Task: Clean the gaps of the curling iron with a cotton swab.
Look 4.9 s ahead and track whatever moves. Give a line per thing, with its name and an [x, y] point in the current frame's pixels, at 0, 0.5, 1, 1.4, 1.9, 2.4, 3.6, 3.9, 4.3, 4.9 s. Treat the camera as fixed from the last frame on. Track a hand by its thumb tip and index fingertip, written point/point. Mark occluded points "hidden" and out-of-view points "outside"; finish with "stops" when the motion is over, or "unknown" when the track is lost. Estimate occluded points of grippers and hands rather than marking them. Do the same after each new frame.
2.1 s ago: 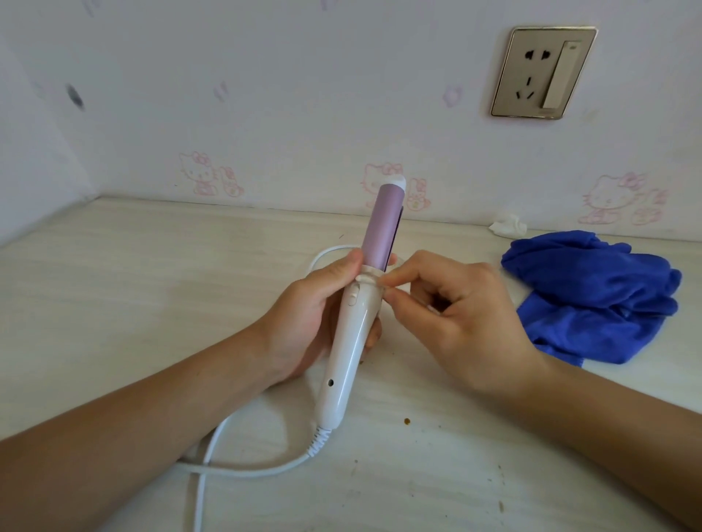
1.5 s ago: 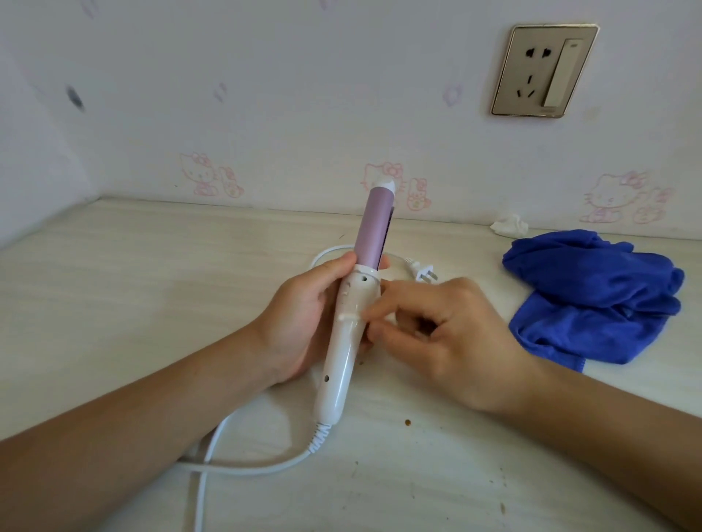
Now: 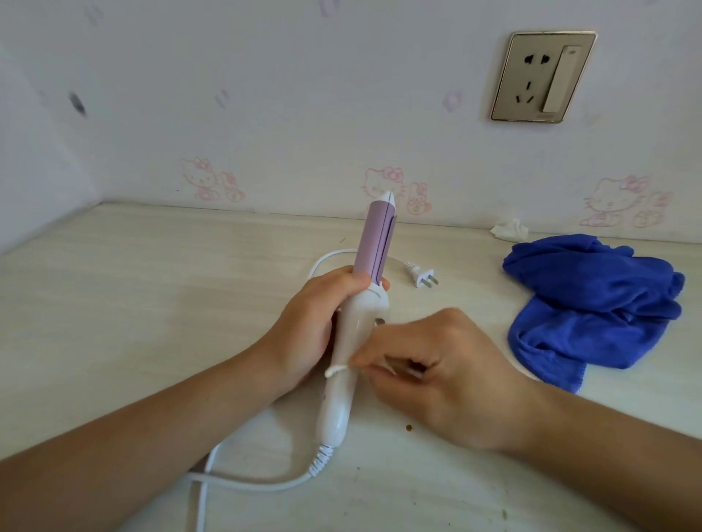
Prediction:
white cotton swab: [346, 367] [354, 328] [339, 367] [337, 382] [348, 357] [380, 285] [392, 292] [383, 293] [362, 312] [374, 286]
left hand: [364, 275]/[392, 289] [359, 271]/[386, 283] [359, 272]/[383, 284] [359, 269]/[382, 282] [362, 269]/[387, 279] [356, 271]/[381, 286] [356, 270]/[377, 284] [352, 270]/[377, 282] [358, 267]/[390, 279] [360, 268]/[386, 280]
right hand: [367, 366]/[355, 374] [377, 328]/[370, 336] [362, 366]/[357, 373] [362, 380]/[354, 388] [369, 358]/[361, 366] [397, 290]/[394, 296] [406, 293]/[406, 300] [399, 298]/[397, 304] [384, 312]/[375, 317] [392, 291]/[386, 297]

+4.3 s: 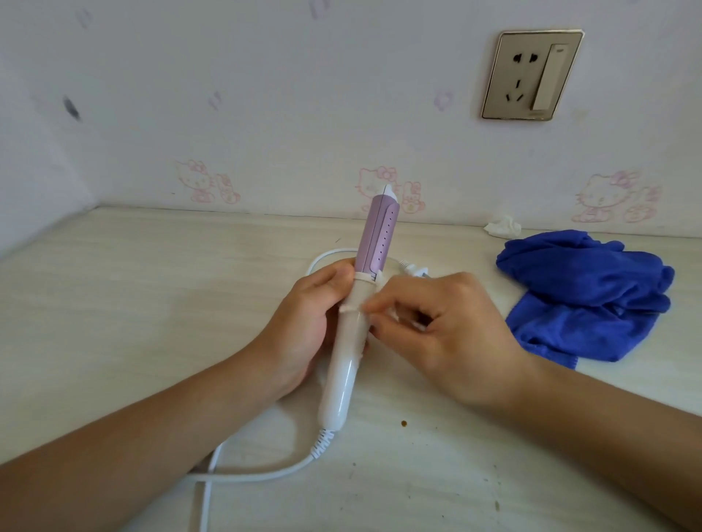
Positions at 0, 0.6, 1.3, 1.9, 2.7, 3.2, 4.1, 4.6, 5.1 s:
white and purple curling iron: [355, 307] [356, 307] [354, 304] [350, 307] [348, 291] [347, 286] [361, 289] [356, 300] [359, 301]
white cotton swab: [356, 310] [368, 285] [393, 303] [345, 332] [342, 379] [347, 354] [358, 315] [356, 317] [351, 338]
left hand: [352, 267]/[384, 278] [354, 267]/[380, 279] [378, 265]/[376, 279] [376, 268]/[376, 291] [355, 252]/[364, 281] [349, 249]/[363, 272] [350, 255]/[384, 262] [379, 280]/[375, 278] [375, 281]/[378, 275]
right hand: [377, 310]/[369, 315] [385, 290]/[379, 295] [381, 301]/[371, 309] [368, 330]/[357, 337] [361, 371]/[355, 384] [367, 348]/[361, 357] [378, 311]/[371, 319] [380, 312]/[371, 320] [373, 338]/[364, 345]

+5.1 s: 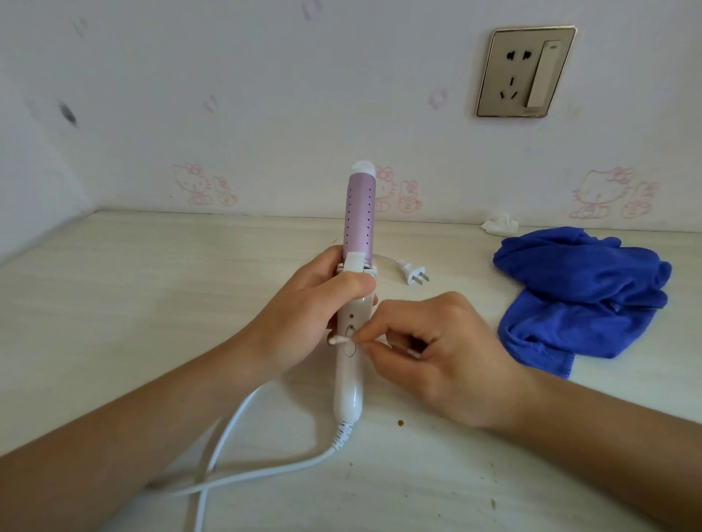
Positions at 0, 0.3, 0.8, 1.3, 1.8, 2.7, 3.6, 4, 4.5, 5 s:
white and purple curling iron: [354, 302] [358, 296] [358, 290] [363, 297] [378, 328] [371, 322] [369, 301] [371, 309] stops
white cotton swab: [347, 339] [350, 337] [351, 322] [393, 257] [413, 232] [396, 257] [395, 253] [405, 249] [414, 234] [423, 228]
left hand: [369, 282]/[374, 275] [355, 277]/[366, 279] [341, 276]/[382, 273] [363, 273]/[385, 273] [398, 303]/[407, 294] [380, 283]/[390, 308] [405, 304]/[397, 306] [412, 318]/[399, 305] [403, 328]/[390, 295] [395, 332]/[388, 299]
right hand: [369, 338]/[360, 346] [371, 337]/[364, 345] [371, 320]/[364, 327] [412, 264]/[411, 270] [431, 241]/[424, 245] [417, 264]/[407, 261] [417, 255]/[409, 263] [428, 251]/[421, 258] [438, 238]/[427, 242] [441, 235]/[431, 238]

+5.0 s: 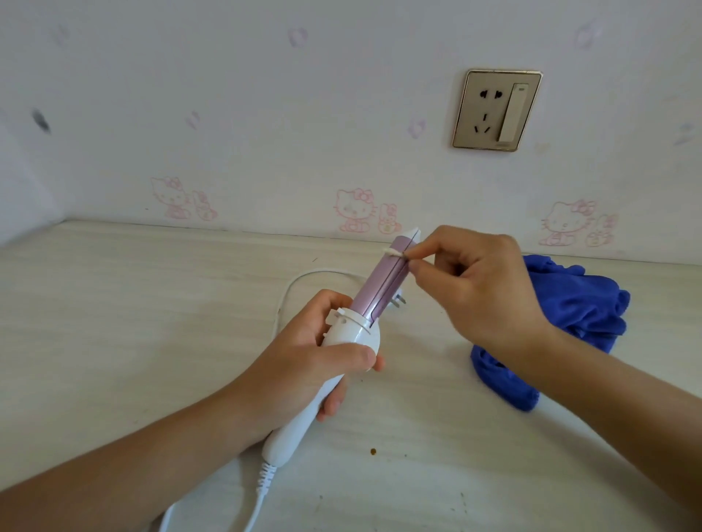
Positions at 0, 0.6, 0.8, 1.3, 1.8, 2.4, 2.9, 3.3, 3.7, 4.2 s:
white and purple curling iron: [346, 337] [344, 348] stops
white cotton swab: [399, 253] [359, 301] [394, 255] [391, 262] [378, 280] [407, 233] [398, 242] [403, 241] [409, 236] [399, 245]
left hand: [369, 358]/[364, 323] [357, 313]/[373, 327] [361, 319]/[373, 338] [351, 314]/[372, 346] [355, 307]/[378, 307] [363, 320]/[377, 331] [366, 332]/[375, 322] [361, 314]/[378, 319] [365, 319]/[370, 333] [368, 321]/[376, 322]
right hand: [417, 261]/[407, 264] [383, 306]/[369, 309] [414, 261]/[405, 261] [410, 271]/[399, 274] [397, 288]/[387, 293] [425, 241]/[416, 245] [418, 251]/[409, 253] [423, 248]/[415, 251] [429, 243]/[419, 247] [419, 254]/[409, 259]

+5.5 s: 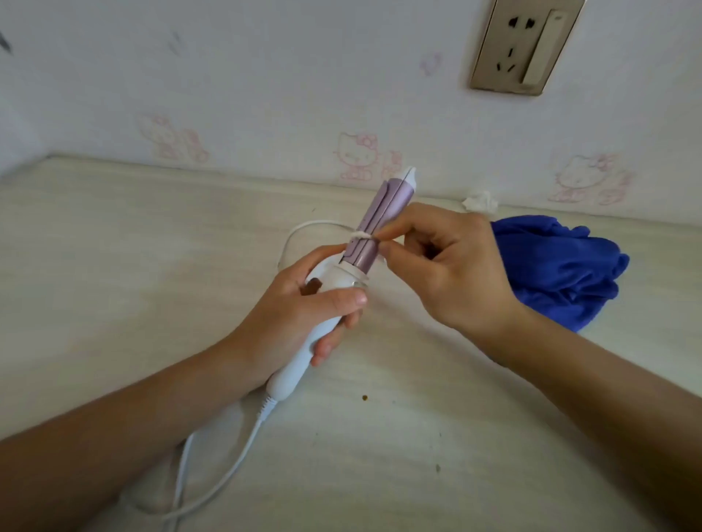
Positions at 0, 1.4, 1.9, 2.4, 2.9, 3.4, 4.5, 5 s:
white and purple curling iron: [338, 281] [352, 278] [352, 282] [357, 288] [356, 274] stops
white cotton swab: [367, 236] [395, 213] [418, 202] [435, 251] [439, 235] [421, 253] [425, 263] [450, 226]
left hand: [362, 297]/[369, 262] [361, 284]/[369, 296] [359, 291]/[371, 279] [356, 264]/[368, 292] [365, 280]/[351, 303] [367, 281]/[354, 301] [358, 279]/[366, 294] [365, 281]/[364, 298]
right hand: [390, 242]/[381, 246] [415, 226]/[405, 227] [424, 207]/[426, 212] [398, 242]/[397, 247] [415, 234]/[412, 239] [391, 251]/[391, 256] [394, 251]/[398, 260] [420, 216]/[423, 227]

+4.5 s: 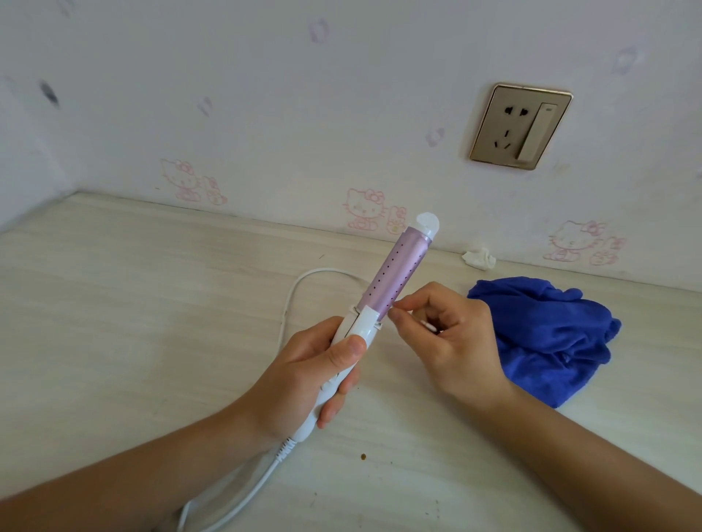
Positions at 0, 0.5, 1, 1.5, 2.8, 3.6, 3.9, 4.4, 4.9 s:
white cotton swab: [426, 324] [449, 290] [393, 294] [405, 277] [402, 274] [427, 247] [391, 297] [440, 286] [458, 264]
left hand: [362, 341]/[368, 349] [368, 345]/[366, 352] [359, 335]/[365, 348] [363, 338]/[359, 350] [355, 331]/[370, 346] [356, 332]/[375, 347] [351, 329]/[373, 346] stops
right hand: [397, 310]/[400, 319] [421, 278]/[424, 289] [403, 301]/[396, 303] [408, 280]/[408, 286] [407, 281]/[402, 292] [431, 255]/[425, 260] [398, 300]/[394, 310] [415, 272]/[412, 279] [429, 255]/[424, 262]

